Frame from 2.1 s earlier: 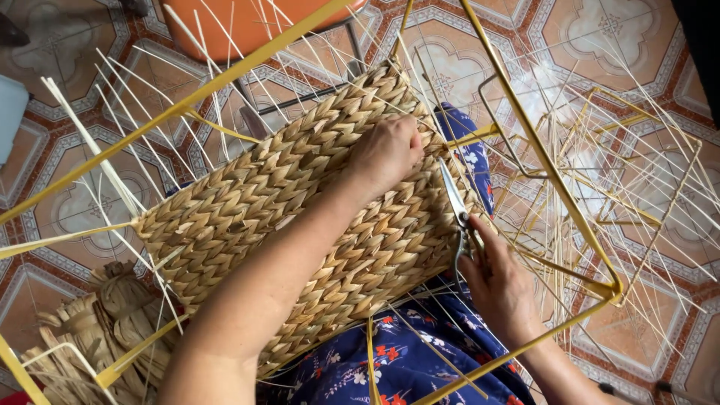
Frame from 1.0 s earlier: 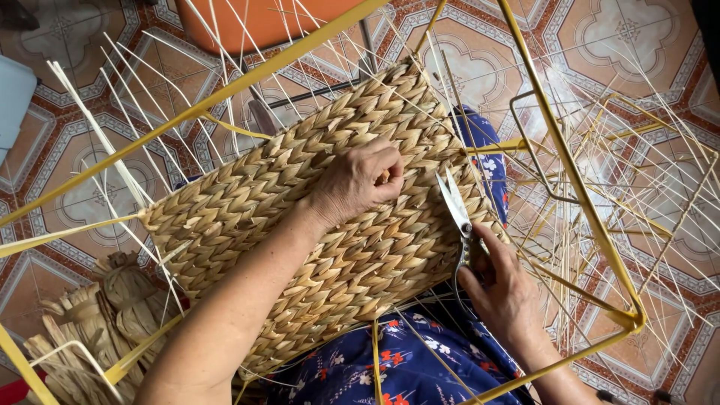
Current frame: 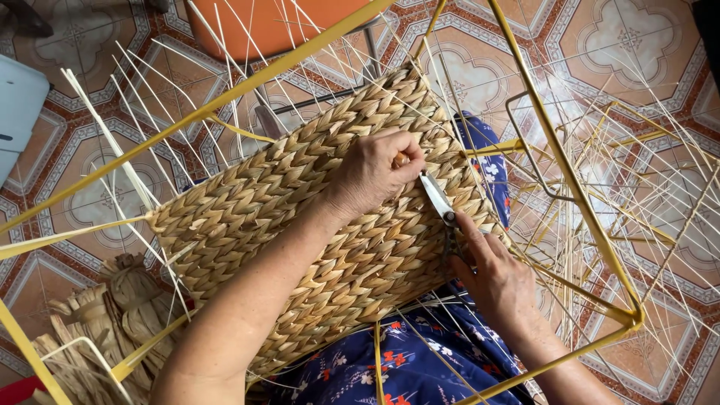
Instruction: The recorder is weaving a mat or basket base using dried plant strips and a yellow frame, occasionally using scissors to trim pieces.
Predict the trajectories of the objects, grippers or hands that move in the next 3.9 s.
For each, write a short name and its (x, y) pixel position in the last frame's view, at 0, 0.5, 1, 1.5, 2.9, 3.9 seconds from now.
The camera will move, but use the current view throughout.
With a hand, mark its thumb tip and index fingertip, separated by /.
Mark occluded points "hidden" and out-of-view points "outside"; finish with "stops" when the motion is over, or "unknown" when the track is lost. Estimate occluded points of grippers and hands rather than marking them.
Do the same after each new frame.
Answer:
metal scissors with dark handles: (449, 217) (433, 213) (409, 165) (407, 156) (427, 185) (393, 171)
left hand: (421, 162)/(411, 162) (330, 114)/(330, 116) (358, 101)/(357, 103) (370, 98)/(364, 98) (365, 89)/(357, 102) (360, 130)/(350, 136)
right hand: (454, 261)/(462, 214) (439, 255)/(448, 206) (413, 207)/(422, 157) (412, 195)/(416, 151) (434, 225)/(436, 179) (401, 210)/(399, 167)

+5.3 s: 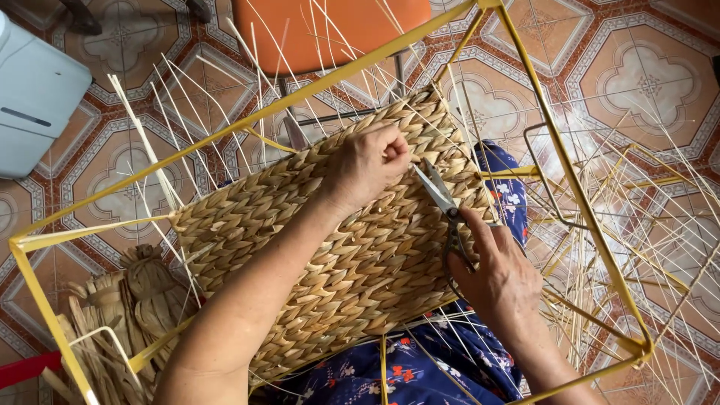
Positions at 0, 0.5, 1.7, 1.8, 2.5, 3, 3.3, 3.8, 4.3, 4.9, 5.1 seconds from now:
metal scissors with dark handles: (452, 213) (459, 203) (407, 191) (409, 190) (408, 176) (410, 210) (395, 209) (389, 205) (436, 214) (410, 235) (409, 231)
left hand: (409, 155)/(399, 159) (373, 131)/(360, 129) (381, 140)/(370, 140) (371, 124)/(364, 125) (370, 129)/(364, 133) (350, 161)/(350, 152) (344, 166)/(342, 161) (360, 171)/(356, 160) (354, 162)/(348, 153) (343, 169)/(340, 159) (341, 177)/(341, 167)
right hand: (449, 261)/(466, 212) (460, 249)/(468, 205) (419, 228)/(416, 186) (423, 229)/(419, 186) (417, 216)/(418, 169) (426, 252)/(419, 205) (414, 251)/(406, 202) (406, 246)/(398, 197) (446, 253)/(443, 215) (433, 274)/(419, 226) (432, 273)/(418, 225)

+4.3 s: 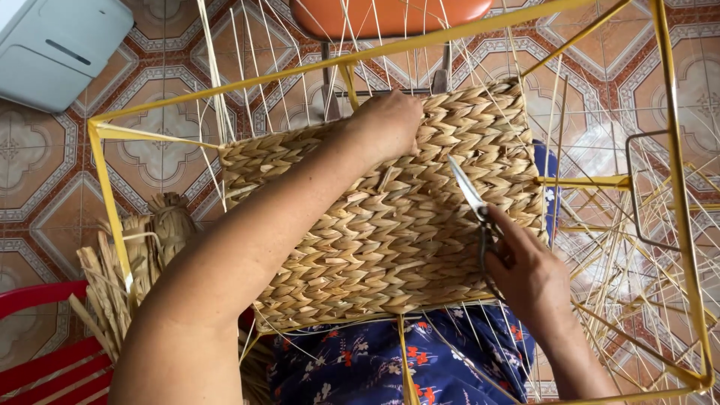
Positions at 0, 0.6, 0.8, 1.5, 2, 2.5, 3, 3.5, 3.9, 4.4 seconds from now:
metal scissors with dark handles: (481, 211) (449, 226) (450, 223) (445, 216) (467, 207) (483, 242) (436, 228) (414, 216) (434, 214) (433, 207)
left hand: (407, 143)/(403, 132) (394, 148)/(392, 137) (390, 155)/(391, 146) (402, 173)/(388, 162) (407, 160)/(394, 150) (416, 195)/(414, 191) (356, 182)/(350, 171) (367, 169)/(367, 169) (166, 102)/(173, 114) (207, 234)/(192, 220)
right hand: (483, 252)/(488, 214) (464, 270)/(462, 220) (464, 269)/(462, 218) (459, 258)/(457, 208) (471, 250)/(475, 209) (487, 286)/(495, 240) (450, 271)/(447, 221) (430, 256)/(419, 204) (445, 256)/(445, 208) (447, 248)/(444, 197)

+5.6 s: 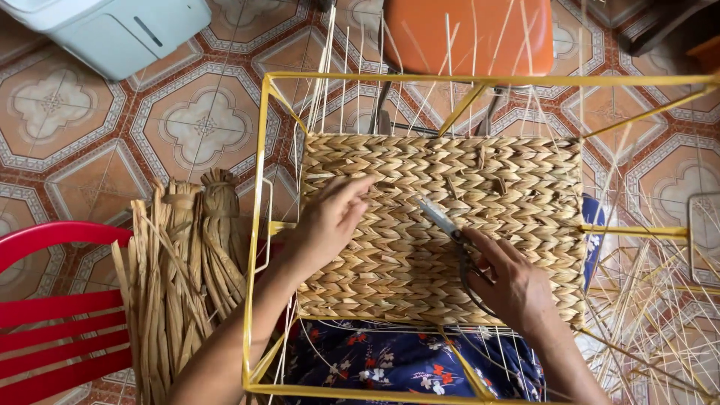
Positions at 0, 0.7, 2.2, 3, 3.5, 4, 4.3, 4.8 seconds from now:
metal scissors with dark handles: (456, 234) (429, 224) (358, 194) (409, 205) (383, 190) (417, 204) (410, 206) (402, 211)
left hand: (368, 206)/(374, 181) (380, 182)/(372, 183) (320, 156)/(319, 165) (339, 166)/(333, 169) (334, 163)/(336, 168) (346, 181)/(340, 181) (351, 182)/(342, 178) (355, 176)/(347, 178)
right hand: (466, 272)/(466, 228) (442, 261)/(440, 217) (373, 227)/(364, 181) (420, 234)/(417, 199) (400, 224)/(389, 179) (432, 236)/(426, 196) (428, 239)/(418, 196) (419, 243)/(408, 202)

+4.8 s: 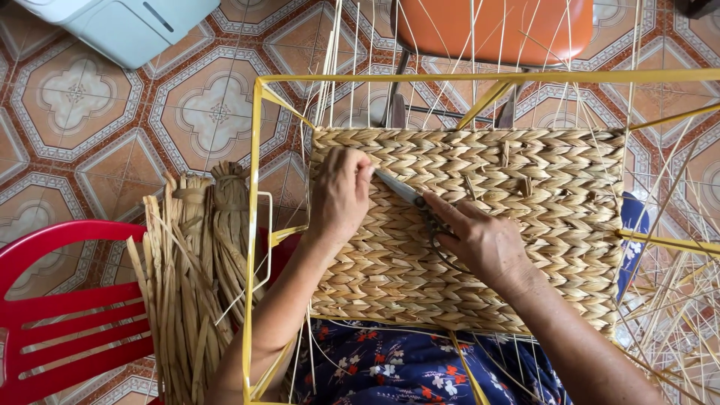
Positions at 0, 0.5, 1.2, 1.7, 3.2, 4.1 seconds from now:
metal scissors with dark handles: (420, 202) (477, 204) (386, 199) (429, 219) (412, 232) (390, 258)
left hand: (369, 165)/(361, 166) (308, 278)/(314, 279) (330, 183)/(319, 180) (332, 193)/(329, 189) (326, 196)/(322, 191) (314, 242)/(305, 237)
right hand: (437, 237)/(426, 193) (489, 245)/(485, 203) (410, 233)/(391, 187) (446, 252)/(435, 210) (433, 267)/(413, 225) (419, 293)/(395, 245)

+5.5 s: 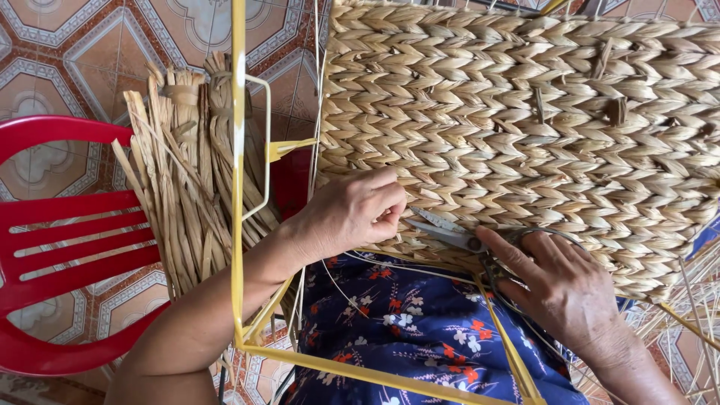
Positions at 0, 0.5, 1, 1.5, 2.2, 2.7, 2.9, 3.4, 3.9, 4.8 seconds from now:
metal scissors with dark handles: (474, 244) (492, 248) (500, 236) (530, 240) (468, 252) (475, 243) (465, 244) (449, 243) (445, 241) (511, 262)
left hand: (395, 210)/(385, 208) (395, 187)/(385, 191) (427, 197)/(418, 193) (417, 199)/(414, 201) (366, 231)/(364, 222) (374, 225)/(361, 224) (378, 226)/(365, 226) (382, 225)/(369, 225) (383, 215)/(373, 218) (435, 243)/(426, 238)
right hand: (496, 286)/(478, 224) (509, 287)/(501, 234) (519, 278)/(508, 216) (539, 282)/(538, 232) (499, 282)/(472, 232) (504, 285)/(476, 224) (499, 280)/(466, 224) (488, 270)/(449, 223) (485, 270)/(448, 226) (555, 303)/(518, 243)

